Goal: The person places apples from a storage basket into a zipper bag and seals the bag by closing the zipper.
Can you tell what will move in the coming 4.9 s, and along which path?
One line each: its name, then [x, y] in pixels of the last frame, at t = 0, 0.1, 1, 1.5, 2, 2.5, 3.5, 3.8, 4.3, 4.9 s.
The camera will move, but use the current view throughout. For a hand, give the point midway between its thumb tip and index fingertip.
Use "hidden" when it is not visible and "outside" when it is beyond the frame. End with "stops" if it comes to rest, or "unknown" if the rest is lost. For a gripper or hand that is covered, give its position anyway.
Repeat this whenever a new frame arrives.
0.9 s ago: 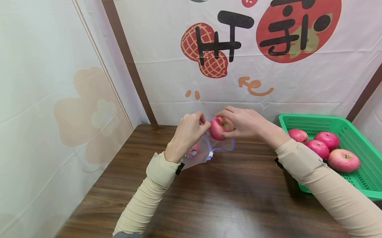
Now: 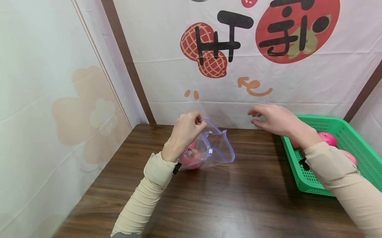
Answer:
right hand: [242, 120] [246, 119] [269, 121] [282, 124] [290, 129] [295, 132] [302, 144] stops

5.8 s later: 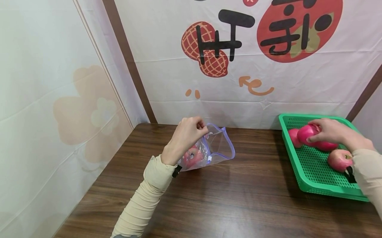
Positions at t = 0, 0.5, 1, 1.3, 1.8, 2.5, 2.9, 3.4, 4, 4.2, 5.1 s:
deep pink apple: [309, 135] [303, 127] [295, 120] [291, 118] [281, 115] [265, 113] [257, 115] [244, 118] [232, 125] [226, 128] [217, 135]
right hand: [299, 132] [293, 124] [287, 116] [284, 114] [275, 112] [260, 112] [251, 114] [238, 118] [226, 125] [220, 129] [209, 137]

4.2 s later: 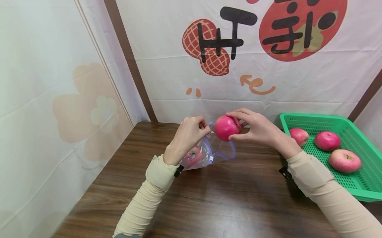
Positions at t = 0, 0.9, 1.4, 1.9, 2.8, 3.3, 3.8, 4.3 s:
deep pink apple: [227, 128] [218, 134] [213, 138] [201, 152] stops
left hand: [198, 130] [197, 126] [196, 123] [192, 123] [196, 128] [197, 128] unknown
right hand: [221, 128] [209, 136] [209, 130] [228, 126] [256, 120] [270, 120] [284, 120] [293, 121]

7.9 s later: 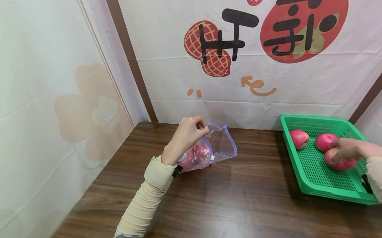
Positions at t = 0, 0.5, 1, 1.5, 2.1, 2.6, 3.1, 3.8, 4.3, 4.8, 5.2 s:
pale pink and yellow apple: hidden hidden [329, 147] [322, 141] [306, 131] [293, 123] [281, 118] [259, 118] [246, 122] [231, 129] [223, 136]

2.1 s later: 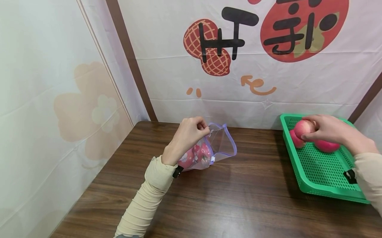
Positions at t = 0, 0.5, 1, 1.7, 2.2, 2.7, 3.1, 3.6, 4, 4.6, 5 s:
pale pink and yellow apple: [306, 130] [292, 123] [281, 117] [259, 118] [246, 121] [231, 129] [222, 136] [217, 143] [208, 147] stops
right hand: [292, 129] [281, 121] [270, 117] [250, 118] [237, 124] [223, 130] [213, 138] [206, 144] [210, 141] [237, 129] [250, 125]

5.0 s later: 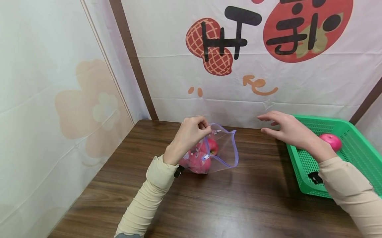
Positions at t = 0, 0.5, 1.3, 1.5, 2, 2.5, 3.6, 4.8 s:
small pink apple: [301, 139] [301, 139] [301, 139] [301, 139] [301, 139] [297, 137] [299, 136] [302, 127]
right hand: [252, 125] [264, 125] [280, 125] [284, 127] [287, 131] [288, 135] [291, 138] [294, 127]

